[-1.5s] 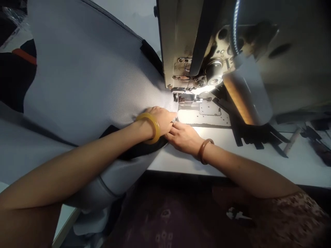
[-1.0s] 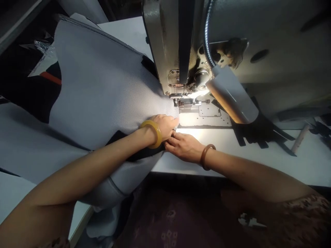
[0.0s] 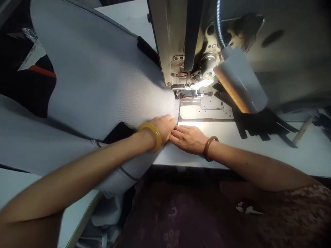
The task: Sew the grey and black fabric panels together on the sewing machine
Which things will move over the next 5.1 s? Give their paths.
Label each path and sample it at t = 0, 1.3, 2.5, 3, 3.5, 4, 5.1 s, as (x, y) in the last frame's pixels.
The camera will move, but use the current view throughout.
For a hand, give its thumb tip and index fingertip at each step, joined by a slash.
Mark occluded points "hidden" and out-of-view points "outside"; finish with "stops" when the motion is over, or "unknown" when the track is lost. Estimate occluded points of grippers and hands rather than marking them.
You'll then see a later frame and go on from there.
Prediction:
grey and black fabric panels: (98, 100) (99, 99) (101, 99) (102, 95) (104, 97) (103, 97) (100, 93)
right hand: (173, 136)/(170, 137) (176, 130)/(171, 130) (176, 125)/(173, 126) (178, 117)/(174, 119) (165, 139)/(165, 137) (174, 135)/(172, 131) (175, 126)/(173, 125)

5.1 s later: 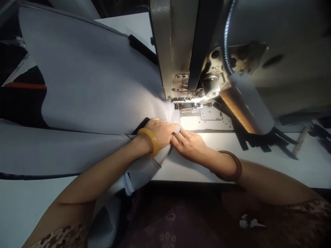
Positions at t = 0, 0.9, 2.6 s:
grey and black fabric panels: (96, 107) (95, 106) (74, 129)
left hand: (170, 132)/(174, 130) (175, 119)/(176, 120) unknown
right hand: (175, 138)/(173, 137) (177, 126)/(175, 126) (166, 168)/(177, 156)

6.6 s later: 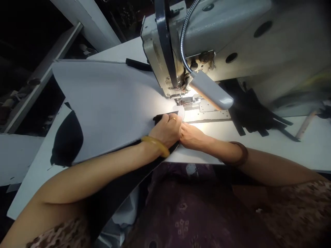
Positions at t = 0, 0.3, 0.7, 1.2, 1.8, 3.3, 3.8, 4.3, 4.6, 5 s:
grey and black fabric panels: (114, 124) (118, 112) (114, 112) (115, 108) (114, 108) (121, 122) (124, 123) (120, 124) (115, 117) (113, 111)
left hand: (177, 126)/(175, 126) (157, 116)/(163, 112) (169, 119)/(173, 114) (170, 124)/(175, 115) (171, 121)/(172, 120) (179, 148)/(184, 139) unknown
right hand: (177, 134)/(176, 135) (179, 132)/(174, 130) (175, 131)/(174, 133) (180, 132)/(178, 134) (180, 133)/(177, 134) (183, 130)/(182, 132) (185, 131)/(184, 134) (181, 134)/(178, 135) (181, 134)/(175, 132) (178, 136)/(171, 129)

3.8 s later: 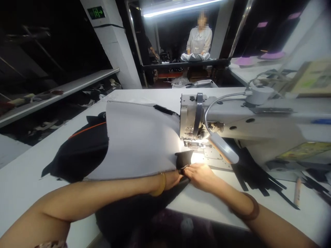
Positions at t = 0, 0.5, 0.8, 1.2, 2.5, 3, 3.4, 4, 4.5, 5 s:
grey and black fabric panels: (132, 152) (130, 152) (130, 145) (132, 140) (133, 141) (130, 142) (128, 143) (131, 137) (133, 134) (136, 131)
right hand: (188, 174)/(187, 177) (184, 176)/(180, 176) (184, 177)/(178, 172) (182, 178)/(175, 169) (181, 175)/(177, 173) (183, 177)/(182, 174) (183, 173)/(177, 167) (186, 175)/(180, 171) (187, 173)/(180, 169) (187, 166)/(180, 162)

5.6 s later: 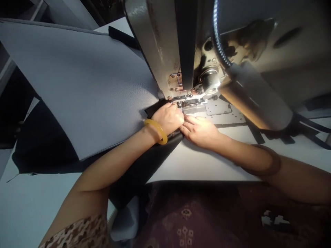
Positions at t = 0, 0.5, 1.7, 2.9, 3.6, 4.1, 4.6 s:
grey and black fabric panels: (96, 107) (96, 122) (93, 133) (86, 154) (88, 140) (81, 164) (101, 142)
left hand: (178, 114)/(175, 117) (139, 167)/(134, 153) (181, 158)/(190, 140) (154, 159)/(154, 162) unknown
right hand: (182, 127)/(179, 125) (182, 133)/(183, 134) (181, 141)/(173, 137) unknown

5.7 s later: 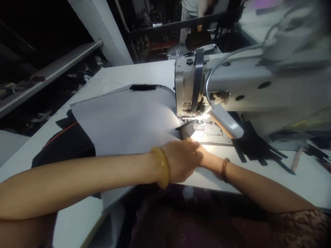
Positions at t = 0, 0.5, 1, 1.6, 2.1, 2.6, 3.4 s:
grey and black fabric panels: (127, 134) (120, 128) (126, 119) (126, 117) (128, 113) (127, 116) (128, 122)
left hand: (194, 163)/(194, 157) (174, 153)/(177, 141) (175, 145)/(179, 133) (177, 138)/(174, 131) (169, 144)/(174, 134) (175, 141)/(174, 136) (180, 138)/(179, 138)

